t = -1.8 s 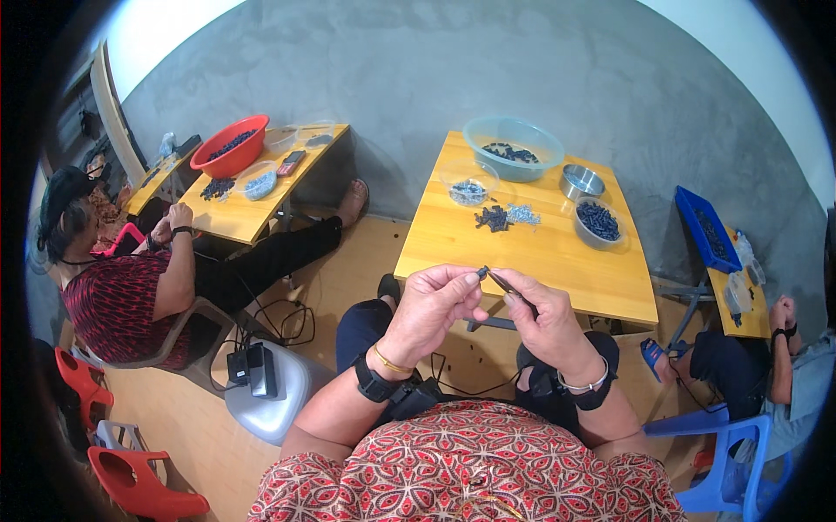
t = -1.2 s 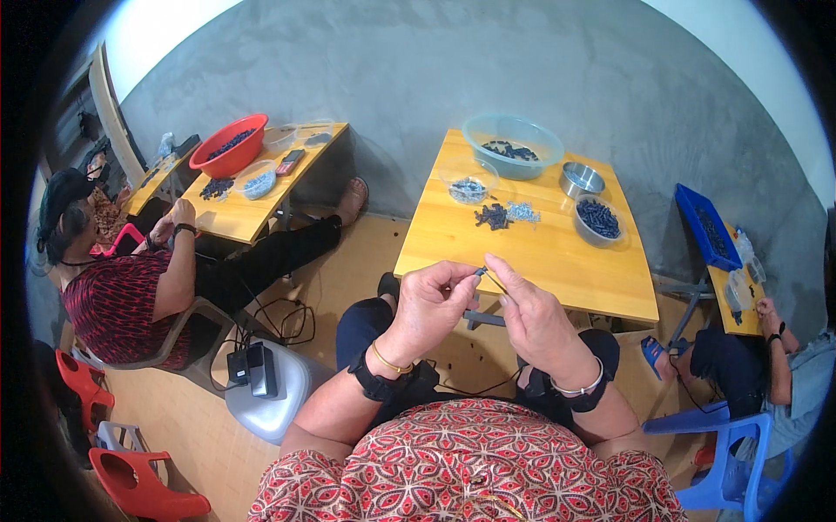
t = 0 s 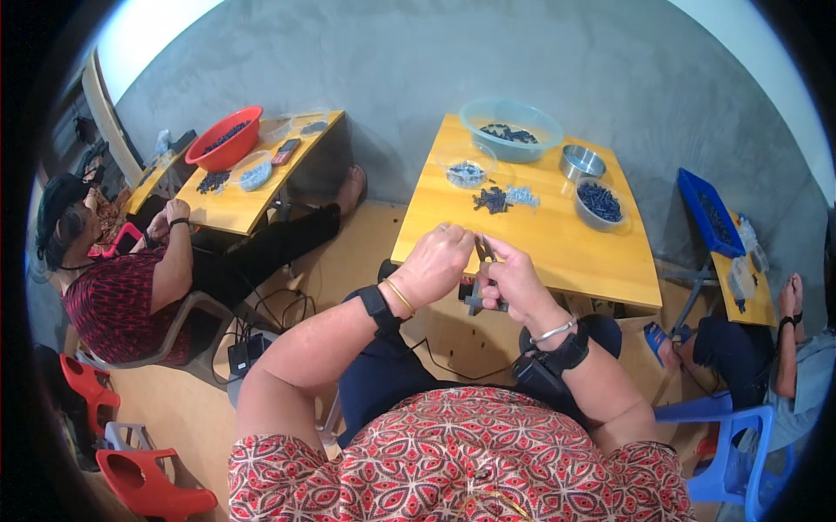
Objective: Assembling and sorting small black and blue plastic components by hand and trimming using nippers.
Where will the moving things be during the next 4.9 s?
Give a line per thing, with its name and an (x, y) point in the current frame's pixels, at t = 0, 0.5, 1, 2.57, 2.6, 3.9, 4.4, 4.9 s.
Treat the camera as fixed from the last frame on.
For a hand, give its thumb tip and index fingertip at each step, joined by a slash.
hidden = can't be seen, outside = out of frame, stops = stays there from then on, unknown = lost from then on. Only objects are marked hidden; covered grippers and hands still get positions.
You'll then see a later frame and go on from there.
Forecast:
black and yellow nippers: (486, 254) (491, 256) (536, 228) hidden hidden (554, 229) (553, 223) (552, 216)
left hand: (458, 256)/(464, 248) (461, 251)/(463, 250) (452, 254)/(464, 261) (471, 236)/(477, 233) (469, 235)/(473, 231) (474, 239)/(481, 238) (469, 234)/(479, 233) (466, 232)/(476, 231)
right hand: (483, 269)/(474, 237) (490, 275)/(478, 246) (545, 244)/(540, 225) (504, 213)/(503, 210) (502, 214)/(501, 211) (563, 242)/(561, 237) (538, 218)/(537, 216) (499, 227)/(501, 222)

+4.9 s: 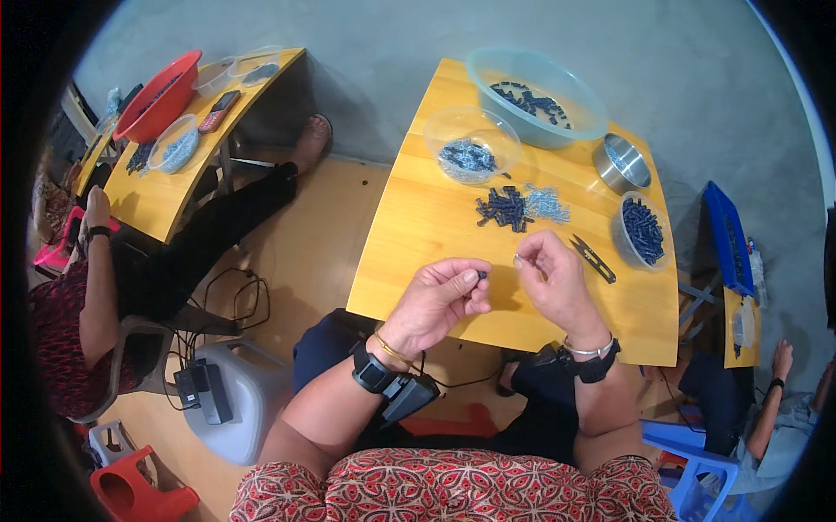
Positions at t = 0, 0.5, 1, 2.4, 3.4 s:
tiny light blue plastic insert: (517, 258) (515, 270) (518, 264) (497, 276) hidden
right hand: (519, 264)/(523, 258) (515, 276)/(518, 267) (521, 269)/(513, 257) (504, 281)/(504, 275) (504, 289)/(493, 258)

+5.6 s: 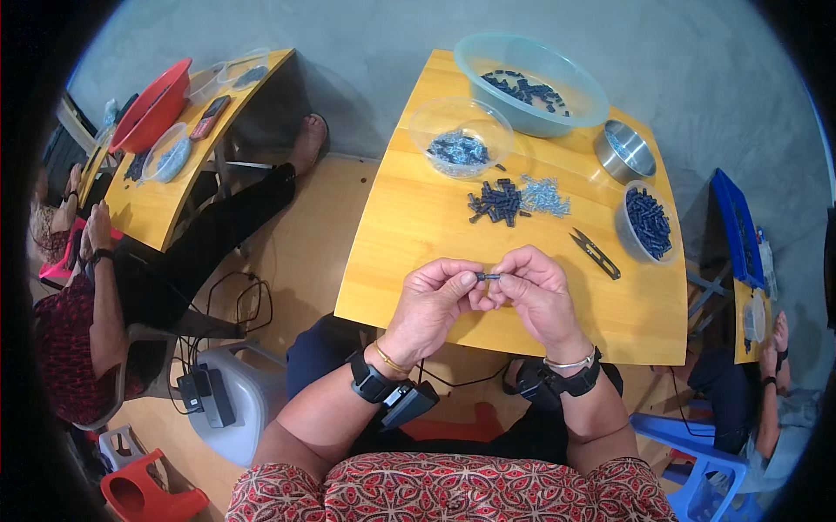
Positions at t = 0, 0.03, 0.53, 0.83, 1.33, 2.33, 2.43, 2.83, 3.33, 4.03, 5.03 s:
small black plastic component: (483, 277) (483, 277) (485, 283) (485, 285) (489, 281) (486, 278) (484, 280) (488, 293) (497, 302) (503, 302) hidden
left hand: (467, 277)/(479, 272) (466, 278)/(479, 272) (472, 283)/(485, 277) (474, 287)/(484, 281) (475, 284)/(483, 274) (471, 284)/(485, 269) (475, 286)/(486, 272) (491, 304)/(493, 293) (491, 309)/(495, 300) (493, 308)/(496, 306) (489, 307)/(487, 311)
right hand: (501, 281)/(499, 274) (501, 281)/(498, 274) (495, 291)/(496, 287) (491, 289)/(491, 289) (497, 286)/(498, 285) (497, 287)/(497, 283) (494, 289)/(496, 286) (503, 303)/(505, 297) (511, 312)/(511, 313) (519, 262)/(508, 252) (505, 259)/(497, 263)

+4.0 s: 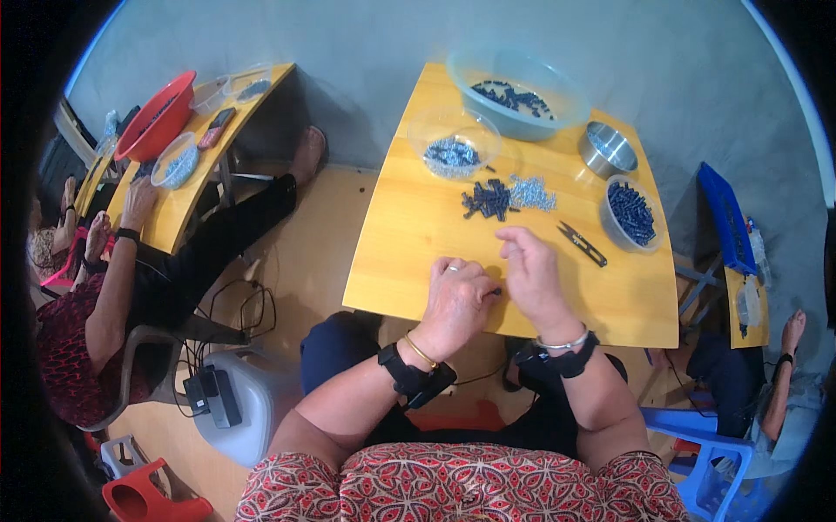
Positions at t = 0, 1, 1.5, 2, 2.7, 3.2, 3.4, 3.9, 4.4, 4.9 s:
small black plastic component: (496, 291) hidden hidden (471, 253) (488, 265) (488, 267) (495, 265) hidden hidden hidden
left hand: (487, 297)/(490, 295) (484, 296)/(481, 300) (479, 297)/(478, 301) (473, 259)/(478, 264) (471, 265)/(477, 275) (471, 265)/(477, 273) (476, 263)/(480, 276) (478, 268)/(489, 276) (467, 266)/(480, 270) (437, 249)/(451, 242)
right hand: (509, 253)/(498, 245) (496, 252)/(489, 256) (488, 255)/(487, 259) (481, 275)/(488, 263) (497, 269)/(497, 264) (499, 273)/(496, 262) (503, 271)/(502, 261) (637, 208)/(638, 201) (517, 221)/(513, 215) (506, 220)/(498, 208)

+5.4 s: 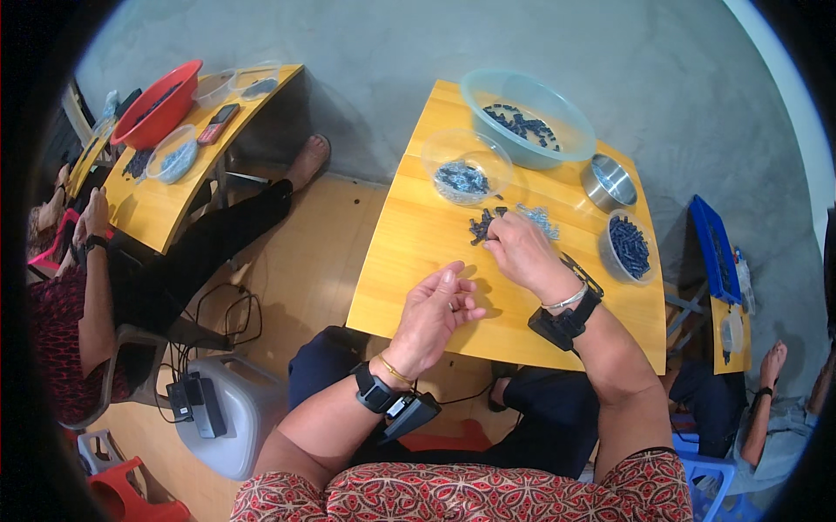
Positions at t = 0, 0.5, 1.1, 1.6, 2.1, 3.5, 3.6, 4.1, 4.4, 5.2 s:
small black plastic component: hidden (486, 271) (487, 331) (470, 300) (481, 295) stops
small black plastic component: hidden (457, 236) (429, 230) (491, 240) (543, 249) hidden hidden hidden hidden hidden
left hand: (446, 274)/(463, 268) (462, 283)/(471, 274) (477, 320)/(488, 327) (458, 294)/(473, 295) (468, 291)/(480, 291) (468, 291)/(481, 293) (468, 291)/(481, 292) (468, 289)/(482, 291) (468, 291)/(482, 292) (472, 296)/(484, 289)
right hand: (493, 247)/(495, 241) (497, 282)/(503, 276) (445, 263)/(433, 221) (487, 321)/(481, 275) (549, 267)/(544, 248) (539, 266)/(536, 259) (533, 269)/(533, 266) (521, 304)/(524, 302) (543, 278)/(545, 276) (511, 288)/(509, 284)

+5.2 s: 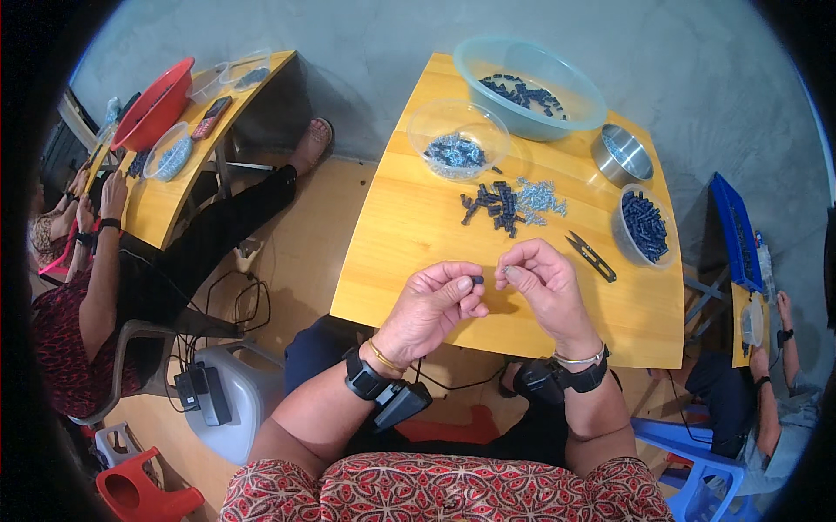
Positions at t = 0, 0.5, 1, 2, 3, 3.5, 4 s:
small black plastic component: (477, 279) (480, 282) (474, 281) (464, 266) (469, 273) (481, 281) (483, 285)
tiny light blue plastic insert: (503, 270) (495, 275) (500, 273) (497, 303) (496, 288) stops
left hand: (463, 281)/(477, 273) (468, 287)/(479, 274) (463, 283)/(474, 271) (459, 278)/(470, 267) (460, 279)/(472, 268) (470, 289)/(477, 274) (475, 295)/(481, 279)
right hand: (506, 273)/(505, 267) (500, 277)/(499, 269) (503, 276)/(500, 269) (515, 261)/(513, 257) (503, 291)/(507, 287) (499, 286)/(498, 279) (498, 288)/(499, 281)

